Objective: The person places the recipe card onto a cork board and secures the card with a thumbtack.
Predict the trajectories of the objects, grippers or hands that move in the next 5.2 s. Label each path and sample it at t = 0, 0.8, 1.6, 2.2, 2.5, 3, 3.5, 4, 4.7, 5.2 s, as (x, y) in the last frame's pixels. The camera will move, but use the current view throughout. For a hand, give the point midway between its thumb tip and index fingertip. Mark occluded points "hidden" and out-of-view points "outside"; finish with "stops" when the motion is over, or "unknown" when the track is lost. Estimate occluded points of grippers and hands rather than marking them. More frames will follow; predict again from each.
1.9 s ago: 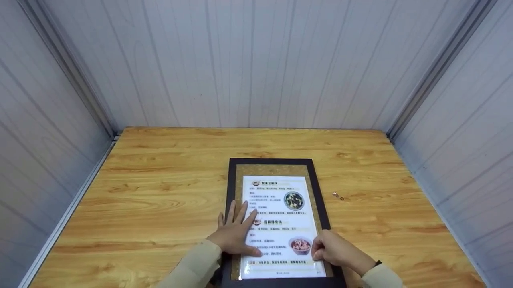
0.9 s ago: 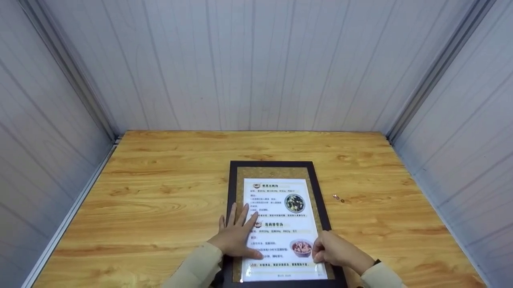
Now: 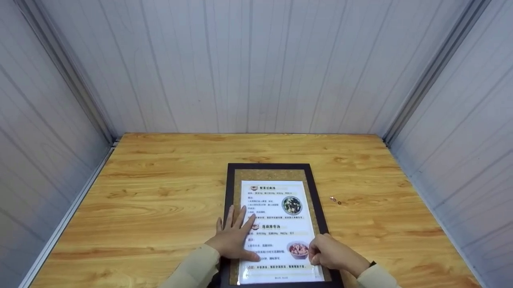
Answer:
right hand: (311, 262) (310, 260) (309, 259) (307, 243) (332, 202) (336, 201) (328, 196) (314, 189) (304, 187) (302, 188)

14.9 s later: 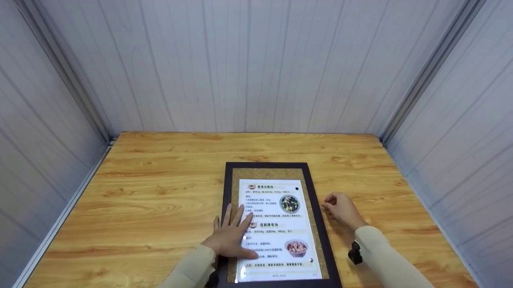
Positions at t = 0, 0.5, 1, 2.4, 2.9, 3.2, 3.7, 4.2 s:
right hand: (322, 204) (319, 202) (284, 203) (248, 251) (244, 264) (243, 272) stops

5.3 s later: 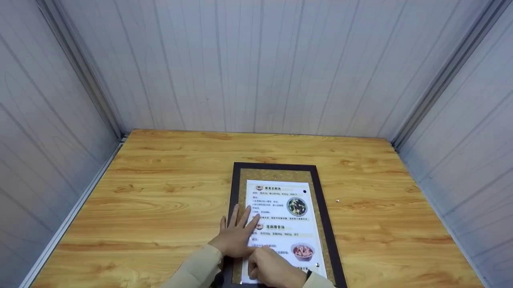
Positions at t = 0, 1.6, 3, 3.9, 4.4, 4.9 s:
shiny metal thumbtack: (337, 201) (337, 201) (337, 201) (339, 197) (325, 187) (315, 182)
right hand: (250, 275) (252, 287) (332, 191) (337, 194) (325, 186) (314, 181)

